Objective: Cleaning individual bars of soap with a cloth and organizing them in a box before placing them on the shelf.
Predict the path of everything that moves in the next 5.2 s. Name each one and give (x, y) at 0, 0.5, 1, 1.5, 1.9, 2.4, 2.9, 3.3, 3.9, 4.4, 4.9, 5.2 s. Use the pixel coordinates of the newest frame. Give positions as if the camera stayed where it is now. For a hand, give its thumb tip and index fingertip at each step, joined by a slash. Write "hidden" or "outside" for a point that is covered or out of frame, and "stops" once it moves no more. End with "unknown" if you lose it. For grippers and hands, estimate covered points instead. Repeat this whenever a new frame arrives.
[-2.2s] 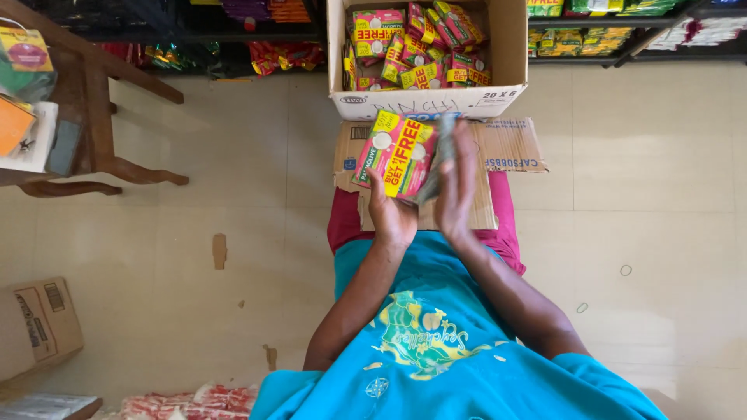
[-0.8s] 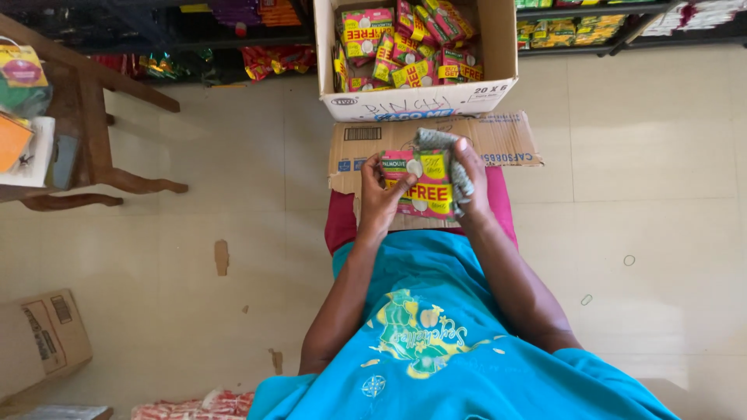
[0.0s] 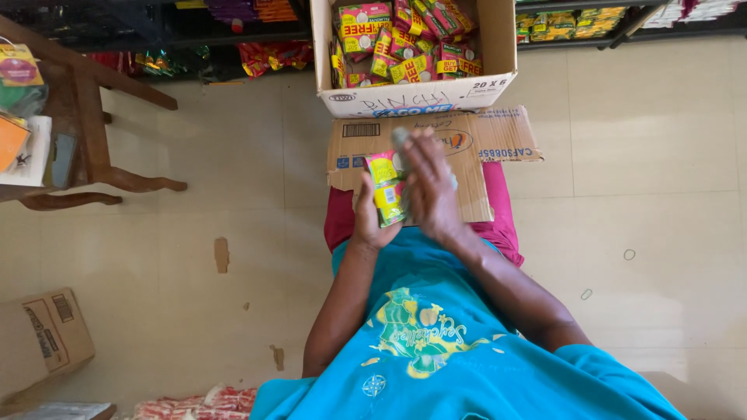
pink and yellow Palmolive soap pack: (386, 188) (404, 190) (388, 160) (388, 168) (388, 144) (432, 179) (399, 177) (399, 171) (399, 174) (402, 177) (393, 174) (395, 174)
grey-green cleaning cloth: (404, 146) (419, 144) (398, 169) (436, 172) (398, 152) (440, 119) (415, 151) (431, 169) (441, 194) (434, 191) (408, 153) (403, 169)
left hand: (360, 174)/(394, 157) (387, 193)/(393, 178) (385, 182)/(385, 171) (356, 179)/(370, 169) (374, 170)/(384, 153) (403, 186)/(410, 172) (414, 186)/(411, 169) (396, 185)/(390, 171) (404, 170)/(355, 161) (407, 178)/(371, 154) (401, 174)/(376, 152) (390, 173)/(365, 152)
right hand: (411, 175)/(401, 141) (426, 130)/(418, 136) (396, 195)/(390, 154) (430, 134)/(427, 152) (396, 169)/(402, 133) (444, 111)/(440, 97) (415, 173)/(409, 143) (431, 142)/(424, 139) (422, 183)/(421, 167) (416, 193)/(419, 170) (417, 177)/(405, 146) (413, 228)/(396, 206)

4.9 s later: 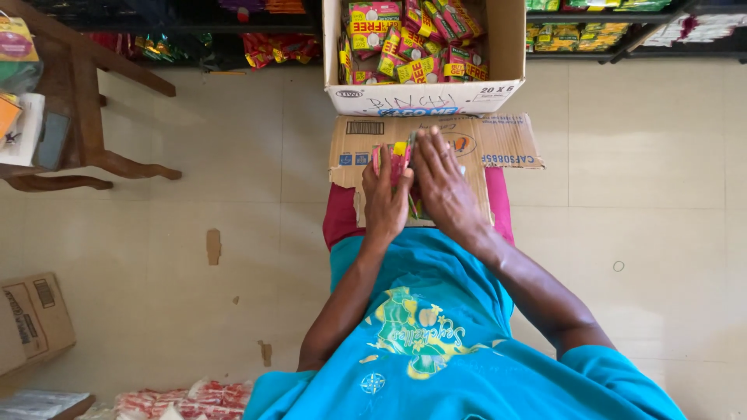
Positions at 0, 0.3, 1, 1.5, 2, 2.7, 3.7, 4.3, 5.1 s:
pink and yellow Palmolive soap pack: (400, 169) (402, 170) (396, 160) (400, 179) (394, 171) (415, 199) (426, 190) (415, 209) (400, 180)
grey-green cleaning cloth: (417, 149) (411, 165) (398, 205) (409, 156) (440, 185) (442, 160) (470, 133) (412, 162) (422, 151)
left hand: (409, 170)/(384, 146) (398, 168)/(373, 146) (380, 159)/(355, 139) (396, 169)/(373, 148) (369, 158)/(404, 154) (387, 179)/(422, 175) (405, 173)/(416, 176) (394, 173)/(414, 174) (386, 172)/(391, 171)
right hand: (424, 174)/(415, 142) (418, 225)/(402, 202) (408, 223)/(394, 204) (412, 181)/(399, 169) (450, 188)/(444, 162) (433, 124)/(429, 129) (483, 104)/(481, 101) (407, 158)/(409, 142) (421, 145)/(415, 140)

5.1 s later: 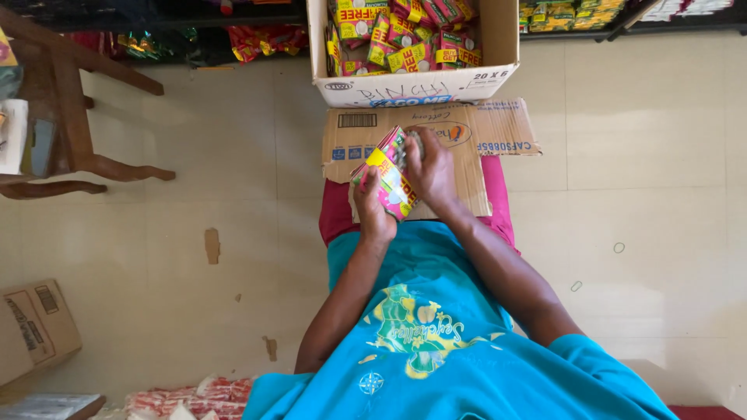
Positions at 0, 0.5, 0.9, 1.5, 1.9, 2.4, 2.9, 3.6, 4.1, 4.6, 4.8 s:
pink and yellow Palmolive soap pack: (389, 175) (387, 148) (400, 172) (402, 162) (402, 168) (402, 161) (411, 176) (375, 160) (382, 147) (385, 156) (386, 153)
grey-green cleaning cloth: (410, 145) (399, 163) (412, 160) (421, 162) (426, 138) (455, 150) (442, 136) (418, 164) (396, 157) (446, 138) (391, 167)
left hand: (374, 167)/(380, 166) (380, 165)/(382, 153) (374, 171)/(379, 163) (390, 167)/(396, 157) (388, 169)/(399, 162) (360, 166)/(384, 157) (400, 169)/(401, 167) (359, 163)/(358, 158) (373, 164)/(368, 152) (349, 171)/(358, 159) (358, 168)/(371, 153)
right hand: (408, 138)/(403, 134) (398, 174)/(399, 140) (417, 136)/(412, 135) (428, 148)/(436, 119) (420, 135)/(431, 108) (433, 148)/(437, 120) (440, 153)/(438, 120) (403, 166)/(406, 148) (386, 188)/(388, 150) (452, 134)/(457, 116) (391, 189)/(393, 146)

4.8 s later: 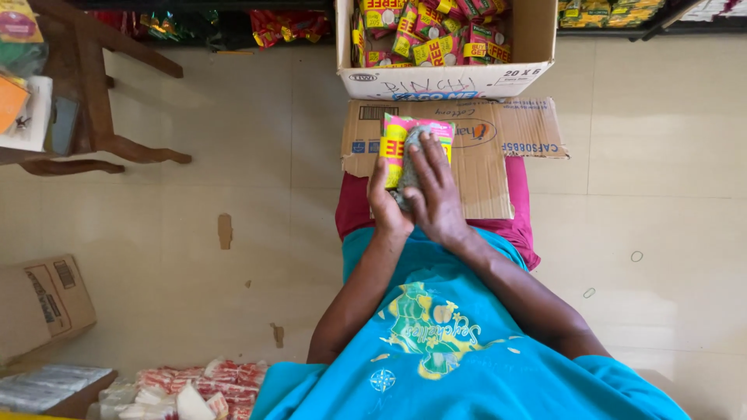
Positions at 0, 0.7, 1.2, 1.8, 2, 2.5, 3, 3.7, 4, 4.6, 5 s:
pink and yellow Palmolive soap pack: (406, 148) (406, 154) (423, 149) (407, 159) (420, 163) (408, 145) (413, 177) (416, 127) (412, 155) (423, 148) (427, 157)
grey-green cleaning cloth: (412, 163) (447, 143) (461, 149) (428, 141) (452, 106) (482, 142) (432, 124) (408, 153) (442, 124) (459, 127) (466, 133)
left hand: (377, 162)/(391, 148) (364, 164)/(382, 151) (391, 166)/(400, 148) (402, 164)/(411, 154) (394, 167)/(403, 158) (375, 153)/(384, 148) (390, 166)/(405, 153) (388, 169)/(392, 155) (379, 171)/(386, 154) (382, 166)/(393, 148) (387, 170)/(398, 153)
right hand: (411, 186)/(415, 142) (440, 130)/(444, 132) (468, 123)/(461, 125) (419, 175)/(423, 133) (455, 124)/(462, 89) (481, 132)/(480, 128) (429, 135)/(440, 97) (396, 185)/(413, 140) (436, 118)/(440, 118) (459, 112)/(454, 121) (464, 121)/(460, 128)

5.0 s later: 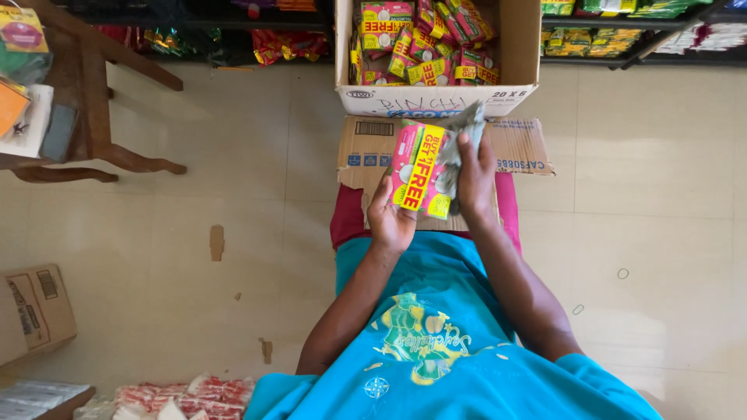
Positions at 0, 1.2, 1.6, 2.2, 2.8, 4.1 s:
pink and yellow Palmolive soap pack: (423, 169) (407, 175) (431, 203) (418, 192) (428, 215) (390, 151)
grey-green cleaning cloth: (460, 146) (452, 194) (458, 176) (451, 204) (463, 174) (452, 170)
left hand: (383, 181)/(394, 165) (387, 162)/(389, 164) (413, 177)/(415, 180) (397, 168)/(401, 173) (413, 180)/(420, 185) (363, 155)/(358, 152)
right hand: (457, 135)/(454, 141) (431, 186)/(437, 187) (439, 165)/(446, 174) (427, 208)/(444, 209) (442, 171)/(457, 179) (444, 156)/(448, 162)

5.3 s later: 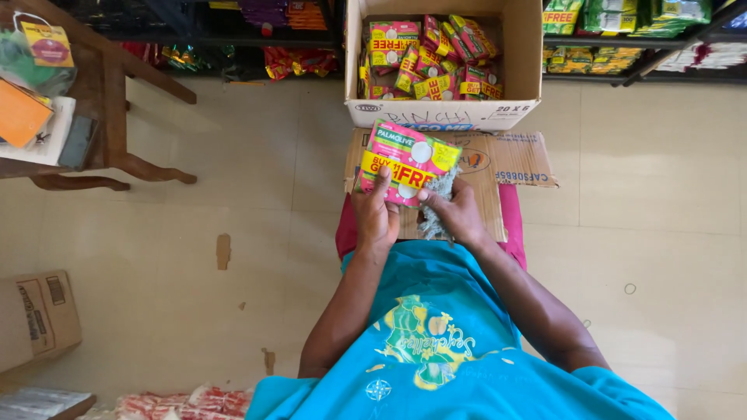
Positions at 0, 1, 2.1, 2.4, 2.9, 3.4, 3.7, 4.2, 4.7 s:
pink and yellow Palmolive soap pack: (407, 163) (434, 173) (446, 200) (420, 167) (425, 176) (425, 176) (431, 163) (434, 180) (436, 212)
grey-green cleaning cloth: (438, 203) (480, 182) (480, 170) (472, 181) (483, 173) (509, 158) (423, 199) (498, 143) (431, 177)
left hand: (385, 173)/(379, 167) (427, 187)/(418, 183) (428, 191)/(427, 188) (407, 167)/(404, 168) (414, 176)/(409, 174) (412, 178)/(408, 175) (411, 176)/(417, 176) (414, 183)/(418, 182) (411, 176)/(440, 194)
right hand: (408, 196)/(424, 192) (468, 161)/(472, 172) (455, 188)/(465, 184) (452, 177)/(462, 183) (459, 157)/(467, 170) (513, 136)/(510, 148) (417, 215)/(421, 171) (491, 130)/(487, 147) (432, 187)/(422, 157)

